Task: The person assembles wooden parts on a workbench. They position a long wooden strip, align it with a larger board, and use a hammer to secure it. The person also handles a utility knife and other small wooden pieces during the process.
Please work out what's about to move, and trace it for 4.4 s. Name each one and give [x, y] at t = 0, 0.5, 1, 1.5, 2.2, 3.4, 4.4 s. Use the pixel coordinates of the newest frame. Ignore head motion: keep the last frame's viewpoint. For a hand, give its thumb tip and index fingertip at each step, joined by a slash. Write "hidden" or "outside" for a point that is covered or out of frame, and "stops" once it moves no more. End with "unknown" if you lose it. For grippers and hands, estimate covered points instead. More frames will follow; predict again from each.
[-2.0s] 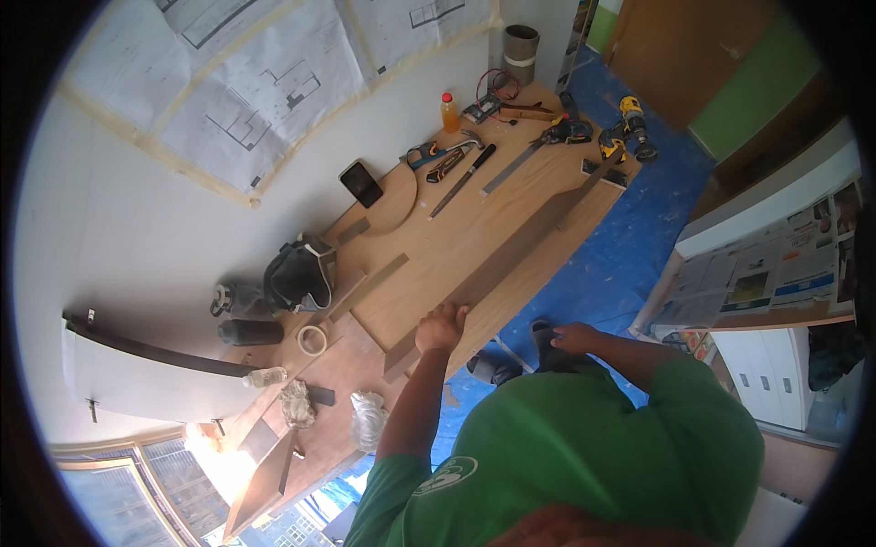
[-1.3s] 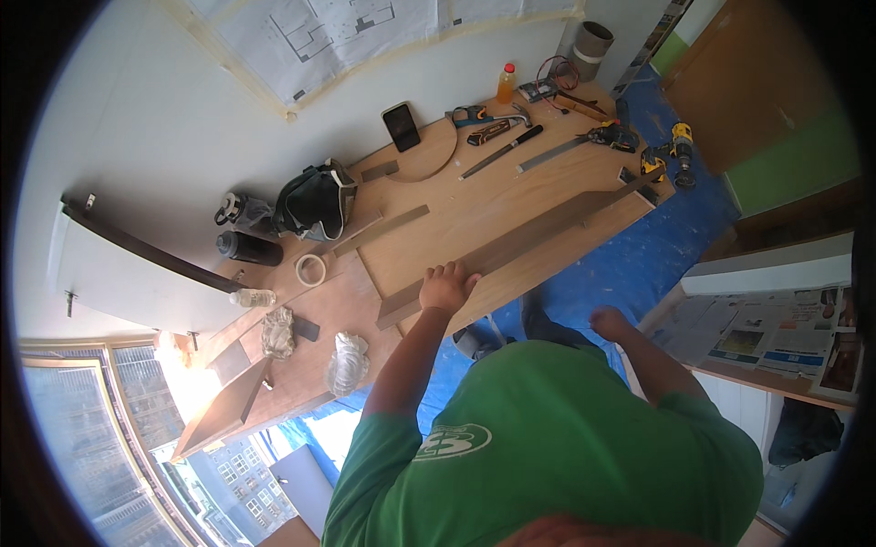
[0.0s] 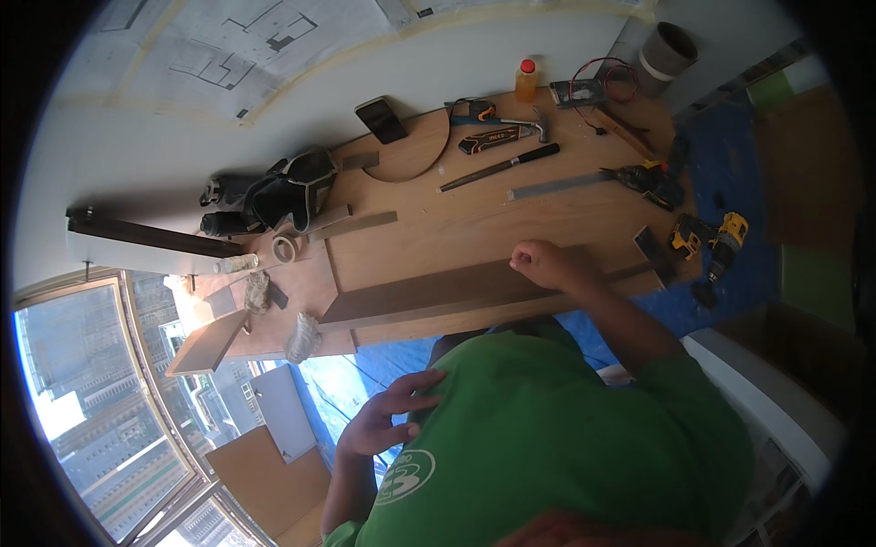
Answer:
claw hammer with blue grip: [504, 122] [504, 122] [514, 120] [554, 138] [432, 307] [500, 320] [583, 281]
long dark wooden board with edge strip: [458, 290] [458, 290] [458, 290] [458, 290] [458, 290] [476, 262] [474, 267]
left hand: [420, 430]/[439, 402] [407, 404]/[401, 393] [441, 473]/[438, 473] [403, 425]/[403, 424] [376, 346]/[372, 328] [439, 301]/[450, 271] [428, 303]/[442, 279]
right hand: [512, 264]/[518, 262] [520, 160]/[524, 159] [536, 128]/[540, 119] [586, 150]/[586, 141] [462, 332]/[466, 336] [491, 333]/[486, 337] [577, 289]/[565, 300]

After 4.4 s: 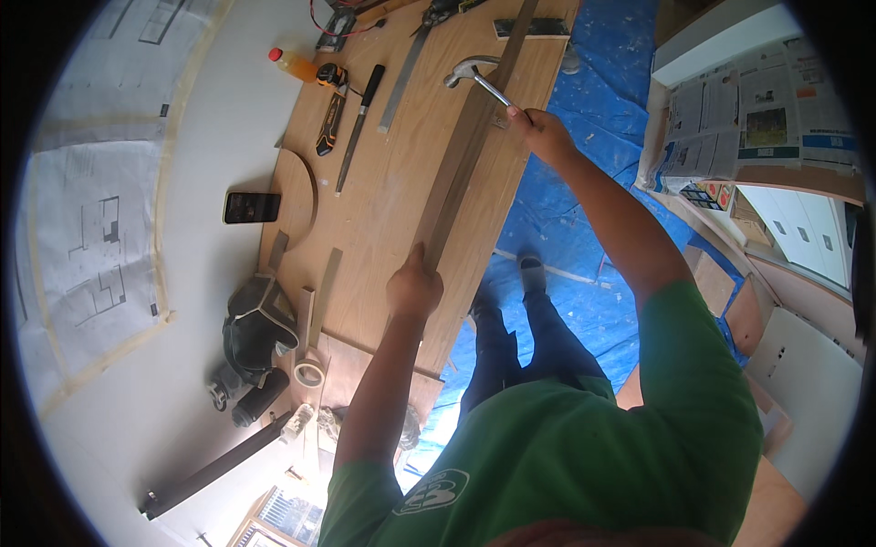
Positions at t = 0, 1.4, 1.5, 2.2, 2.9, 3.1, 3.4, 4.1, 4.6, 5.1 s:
claw hammer with blue grip: [501, 98] [488, 122] [493, 108] [475, 169] [464, 222] [461, 218] [487, 143] [496, 93] [457, 219] [497, 126]
long dark wooden board with edge strip: [441, 212] [439, 219] [439, 220] [438, 218] [436, 225] [437, 218] [442, 207] [440, 213] [435, 223] [430, 233]
right hand: [508, 110]/[519, 134] [492, 137]/[510, 152] [497, 123]/[514, 142] [480, 182]/[494, 198] [468, 233]/[480, 242] [465, 229]/[481, 237] [490, 152]/[507, 173] [499, 102]/[521, 130] [465, 216]/[490, 231] [500, 127]/[517, 150]

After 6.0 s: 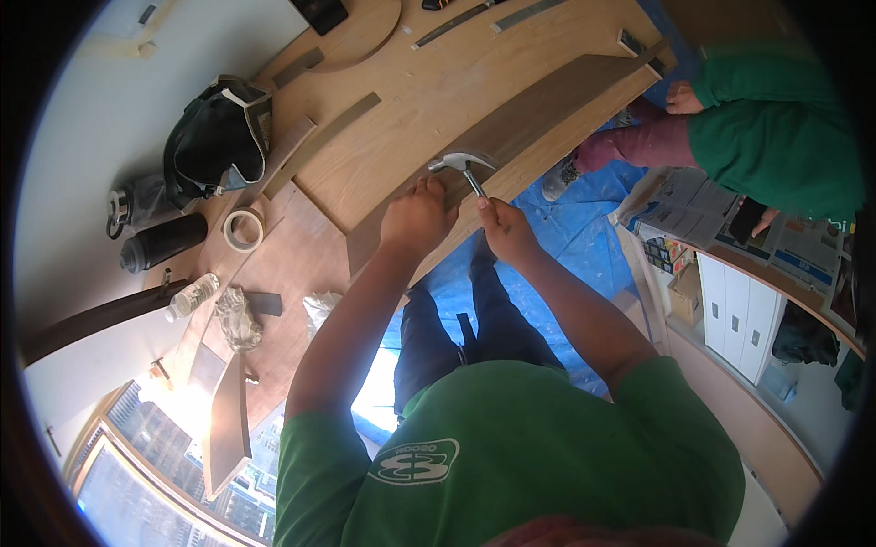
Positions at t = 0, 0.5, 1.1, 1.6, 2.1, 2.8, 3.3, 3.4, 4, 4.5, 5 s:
claw hammer with blue grip: [479, 193] [560, 122] [522, 160] [482, 195] [406, 255] [372, 271] [408, 235] [425, 216] [358, 266] [357, 257] [433, 175]
long dark wooden board with edge strip: [476, 150] [473, 156] [439, 184] [432, 189] [437, 179] [440, 175] [440, 170] [442, 163] [443, 166] [451, 155] [451, 143]
left hand: [453, 207]/[431, 188] [454, 209]/[431, 197] [384, 267]/[395, 213] [364, 282]/[362, 239] [369, 255]/[369, 230] [377, 254]/[374, 235] [372, 251]/[371, 225] [372, 250]/[370, 221] [374, 243]/[367, 219] [369, 243]/[366, 215] [368, 235]/[362, 218]
right hand: [483, 196]/[490, 219] [551, 131]/[548, 163] [520, 162]/[520, 193] [475, 198]/[479, 229] [402, 259]/[413, 284] [371, 278]/[385, 300] [404, 241]/[418, 270] [418, 223]/[431, 255] [358, 270]/[379, 294] [358, 263]/[380, 277] [429, 188]/[437, 214]

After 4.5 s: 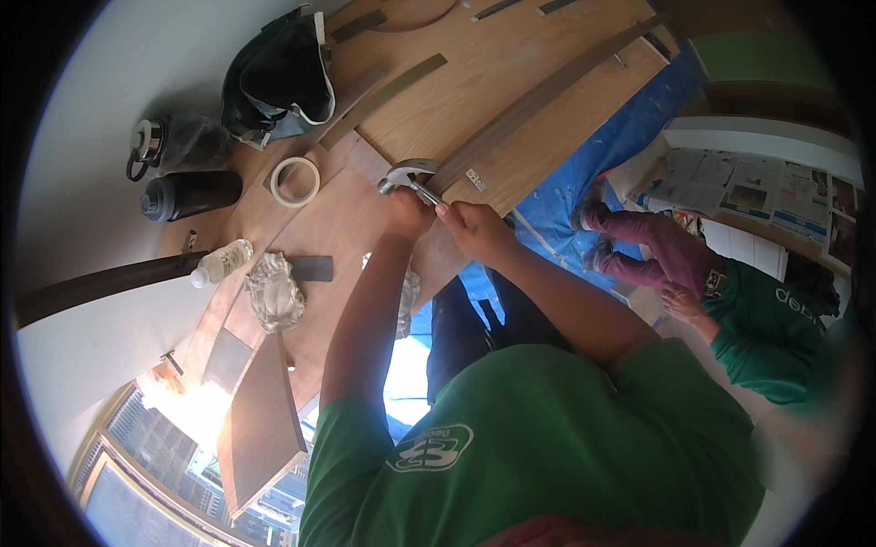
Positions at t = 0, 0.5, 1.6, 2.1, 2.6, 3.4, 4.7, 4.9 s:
claw hammer with blue grip: [437, 202] [510, 127] [470, 163] [433, 201] [504, 210] [493, 206] [490, 157] [440, 204]
long dark wooden board with edge strip: [520, 112] [520, 102] [527, 103] [523, 110] [521, 114] [521, 109] [539, 95] [532, 101]
right hand: [442, 206]/[457, 225] [509, 137]/[510, 165] [470, 174]/[476, 200] [437, 205]/[447, 232] [502, 222]/[509, 240] [490, 216]/[509, 227] [493, 165]/[500, 180] [451, 204]/[464, 211]

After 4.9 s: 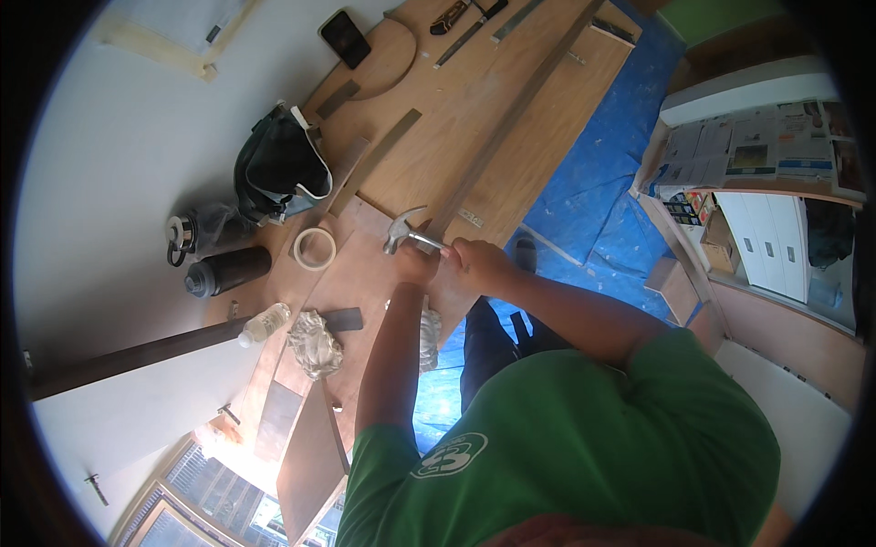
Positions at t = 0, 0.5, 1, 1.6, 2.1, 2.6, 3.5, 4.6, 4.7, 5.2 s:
claw hammer with blue grip: [439, 246] [461, 205] [491, 146] [501, 140] [567, 37] [543, 77] [570, 17] [554, 50] [565, 30] [538, 80]
long dark wooden board with edge strip: [504, 130] [498, 136] [494, 127] [507, 110] [507, 100] [519, 87] [517, 89] stops
left hand: [439, 240]/[429, 225] [437, 236]/[427, 223] [431, 234]/[406, 197] [456, 205]/[443, 207] [457, 216]/[435, 201] [512, 113]/[492, 108] [512, 116]/[495, 114] stops
right hand: [449, 245]/[463, 247] [468, 210]/[481, 219] [497, 152]/[503, 169] [507, 146]/[515, 159] [573, 40]/[574, 57] [552, 74]/[555, 90] [577, 19]/[577, 36] [564, 49]/[566, 67] [569, 34]/[572, 53] [549, 75]/[554, 93]

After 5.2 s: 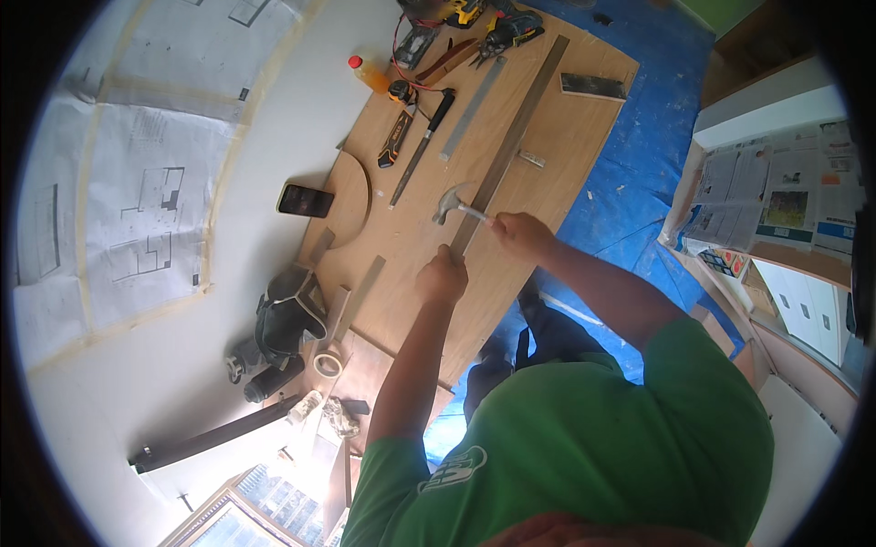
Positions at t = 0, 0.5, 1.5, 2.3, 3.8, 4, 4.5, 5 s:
claw hammer with blue grip: [482, 216] [472, 229] [421, 334] [419, 339] [426, 372] [425, 375] [420, 383] [415, 385]
long dark wooden board with edge strip: [465, 232] [461, 240] [446, 278] [438, 291] [432, 300] [435, 301] [433, 299] [439, 292]
left hand: [461, 258]/[446, 259] [464, 259]/[448, 255] [409, 364]/[400, 359] [412, 370]/[396, 354] [421, 356]/[410, 346] stops
right hand: [491, 210]/[505, 222] [479, 228]/[492, 241] [424, 337]/[442, 339] [421, 347]/[440, 352] [429, 381]/[447, 379] [428, 384]/[446, 382] [424, 391]/[439, 388] [418, 393]/[433, 390]

